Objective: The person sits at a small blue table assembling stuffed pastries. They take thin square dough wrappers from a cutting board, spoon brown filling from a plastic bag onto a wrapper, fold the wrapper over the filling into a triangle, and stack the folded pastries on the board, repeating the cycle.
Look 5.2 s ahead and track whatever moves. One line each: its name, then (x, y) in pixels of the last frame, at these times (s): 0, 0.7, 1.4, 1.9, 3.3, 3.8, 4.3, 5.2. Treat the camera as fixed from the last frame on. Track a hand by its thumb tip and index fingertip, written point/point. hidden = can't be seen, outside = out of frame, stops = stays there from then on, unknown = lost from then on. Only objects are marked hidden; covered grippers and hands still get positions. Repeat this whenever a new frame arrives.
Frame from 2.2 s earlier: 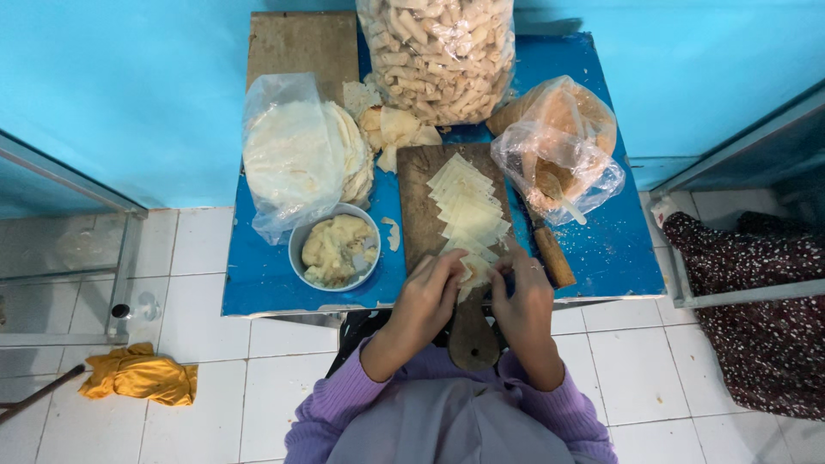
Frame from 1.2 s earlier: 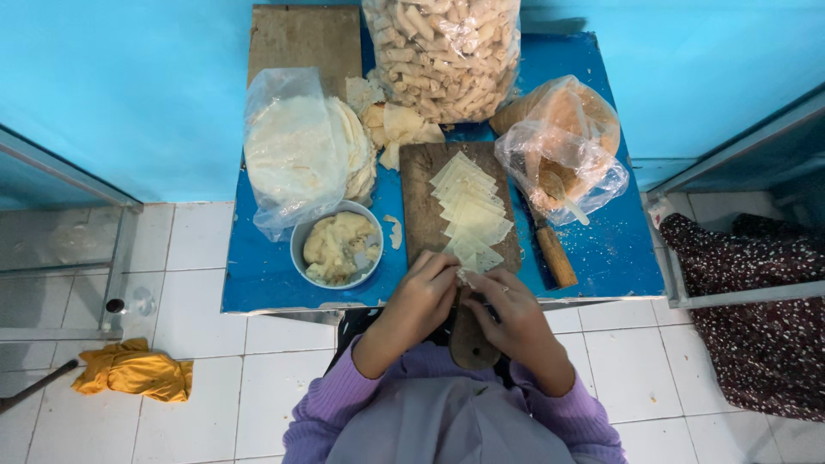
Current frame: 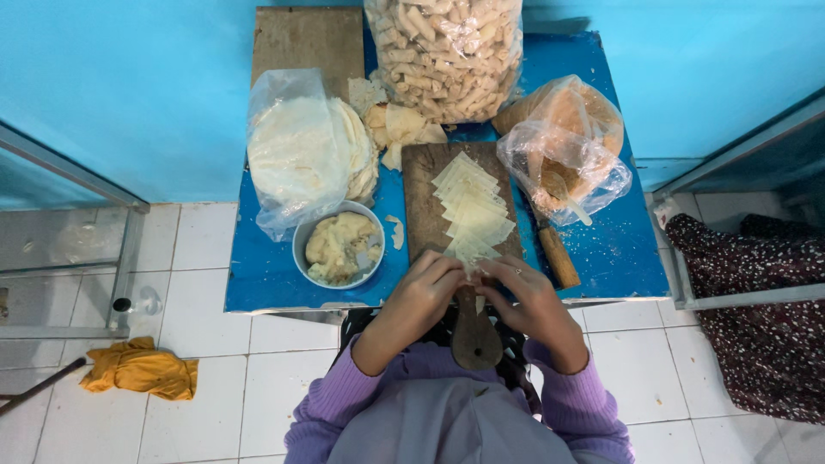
thin dough wrapper: (472, 271) (471, 265) (468, 264) (469, 257) (486, 242) (490, 241) (490, 197) (490, 126)
thin dough wrapper: (481, 231) (481, 231) (481, 231) (481, 231) (468, 250) (468, 252) (475, 252) (475, 252)
left hand: (457, 287)/(462, 276) (462, 271)/(464, 263) (456, 275)/(460, 265) (454, 262)/(457, 254) (473, 255)/(463, 215) (447, 261)/(446, 228) (460, 272)/(458, 241) (456, 270)/(455, 241)
right hand: (480, 291)/(480, 263) (479, 267)/(482, 234) (477, 270)/(480, 232) (480, 264)/(475, 232) (496, 242)/(504, 202) (492, 244)/(487, 190) outside (509, 122)/(497, 101)

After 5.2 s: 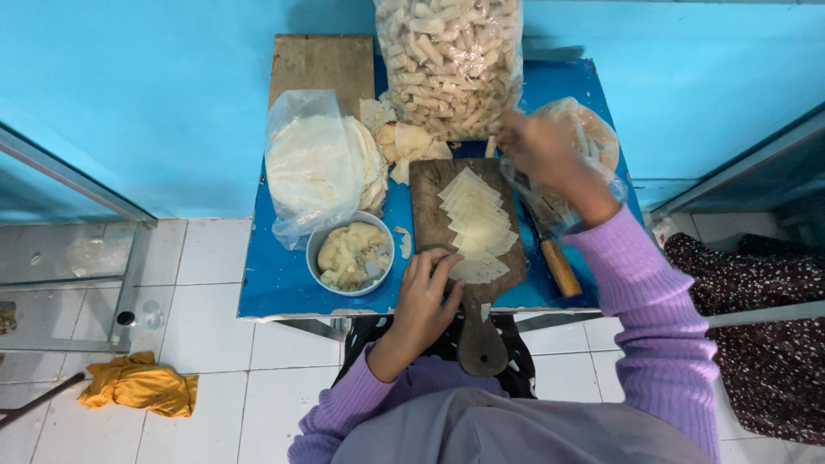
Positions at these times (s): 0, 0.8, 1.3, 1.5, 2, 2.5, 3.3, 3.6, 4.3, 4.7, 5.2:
thin dough wrapper: (478, 267) (479, 266) (478, 264) (479, 265) (480, 267) (475, 272) (466, 279) stops
small white plastic spoon: (573, 218) (573, 218) (573, 218) (573, 218) (566, 217) (574, 205) (493, 267) (474, 277) (586, 204) (567, 219) (567, 219)
left hand: (460, 284)/(458, 255) (461, 284)/(459, 255) (458, 281)/(454, 251) (462, 284)/(451, 257) (460, 276)/(454, 263) (457, 266)/(450, 251) (442, 285)/(431, 244) (438, 283)/(423, 242) (442, 288)/(427, 241) (449, 289)/(436, 245) (454, 295)/(456, 285)
right hand: (510, 143)/(498, 124) (516, 77)/(505, 64) unknown

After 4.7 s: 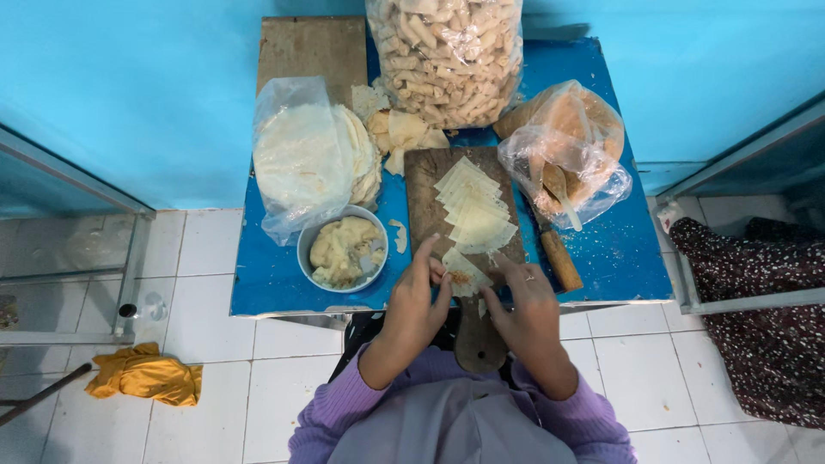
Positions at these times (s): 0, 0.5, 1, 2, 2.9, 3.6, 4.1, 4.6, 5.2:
thin dough wrapper: (464, 275) (463, 270) (467, 270) (460, 265) (460, 268) (458, 266) (457, 259) (455, 251) (452, 243)
left hand: (448, 280)/(433, 235) (453, 286)/(455, 276) (452, 287)/(456, 275) (451, 288)/(455, 266) (451, 290)/(456, 277) (450, 286)/(451, 275) (446, 271)/(450, 262) (445, 269)/(443, 261) (439, 250)/(442, 227)
right hand: (486, 290)/(498, 256) (482, 284)/(494, 249) (483, 280)/(497, 254) (462, 287)/(471, 258) (469, 291)/(472, 265) (467, 285)/(465, 258) (467, 267)/(462, 237) (466, 266)/(458, 243) (465, 249)/(468, 221)

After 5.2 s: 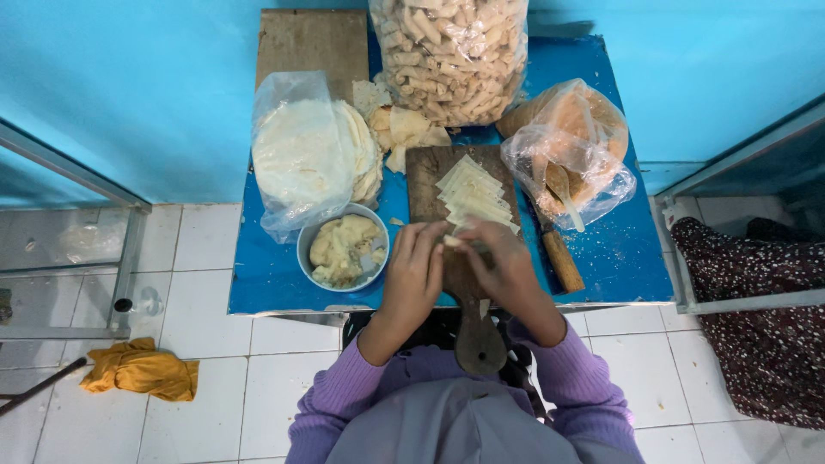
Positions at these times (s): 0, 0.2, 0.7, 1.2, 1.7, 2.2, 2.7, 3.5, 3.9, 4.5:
thin dough wrapper: (481, 218) (481, 218) (481, 218) (481, 218) (481, 218) (491, 230) (480, 243) (469, 259) stops
small white plastic spoon: (571, 208) (571, 208) (571, 208) (571, 208) (571, 208) (568, 191) (586, 185) (564, 185) (579, 175) (588, 184)
left hand: (439, 248)/(442, 225) (453, 254)/(448, 223) (465, 256)/(452, 220) (466, 256)/(456, 226) (464, 246)/(453, 237) (471, 240)/(466, 224) (453, 243)/(448, 231) (444, 263)/(443, 251) (447, 266)/(444, 252) (442, 267)/(439, 246)
right hand: (466, 248)/(469, 220) (476, 245)/(480, 214) (519, 206)/(506, 156) outside (583, 191)/(594, 177) (572, 185)/(587, 168) (587, 193)/(595, 181) (566, 191)/(572, 169) (593, 201)/(584, 165) (609, 178)/(613, 163)

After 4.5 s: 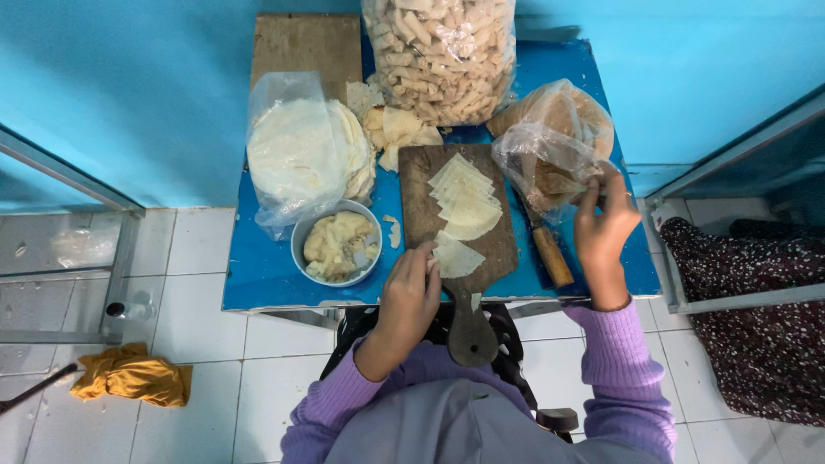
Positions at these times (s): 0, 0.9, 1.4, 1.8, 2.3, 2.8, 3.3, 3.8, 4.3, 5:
small white plastic spoon: (576, 184) (538, 223) (470, 256) (507, 236) (555, 199) stops
left hand: (435, 266)/(432, 245) (434, 270)/(429, 242) (429, 267)/(409, 229) (430, 270)/(409, 228) (433, 267)/(415, 226) (443, 268)/(441, 229) (448, 272)/(450, 261) (447, 273)/(449, 260) (446, 278)/(447, 265) (442, 267)/(443, 258)
right hand: (597, 179)/(600, 164) (582, 218)/(589, 198) (506, 263)/(508, 252) (545, 257)/(539, 261) (502, 255)/(513, 229) (482, 263)/(493, 230) (470, 267)/(485, 231) (460, 278)/(466, 243) (465, 268)/(460, 233) (458, 261)/(453, 233)

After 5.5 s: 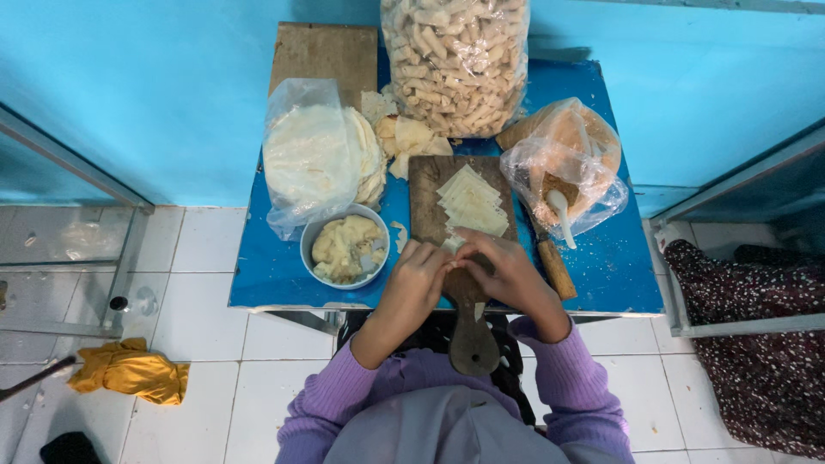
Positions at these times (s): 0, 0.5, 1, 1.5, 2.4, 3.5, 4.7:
thin dough wrapper: (478, 220) (478, 220) (478, 220) (478, 220) (478, 220) (480, 226) (457, 258)
small white plastic spoon: (562, 213) (562, 213) (562, 213) (562, 213) (562, 213) (573, 189) (502, 249)
left hand: (447, 268)/(449, 262) (441, 257)/(442, 252) (435, 249)/(437, 233) (463, 253)/(447, 215) (458, 260)/(451, 228) (455, 237)/(449, 229) (433, 261)/(428, 239)
right hand: (463, 265)/(454, 230) (458, 263)/(452, 233) (457, 254)/(448, 228) (473, 247)/(477, 207) (564, 9)/outside (577, 205)/(581, 188) (534, 251)/(538, 228)

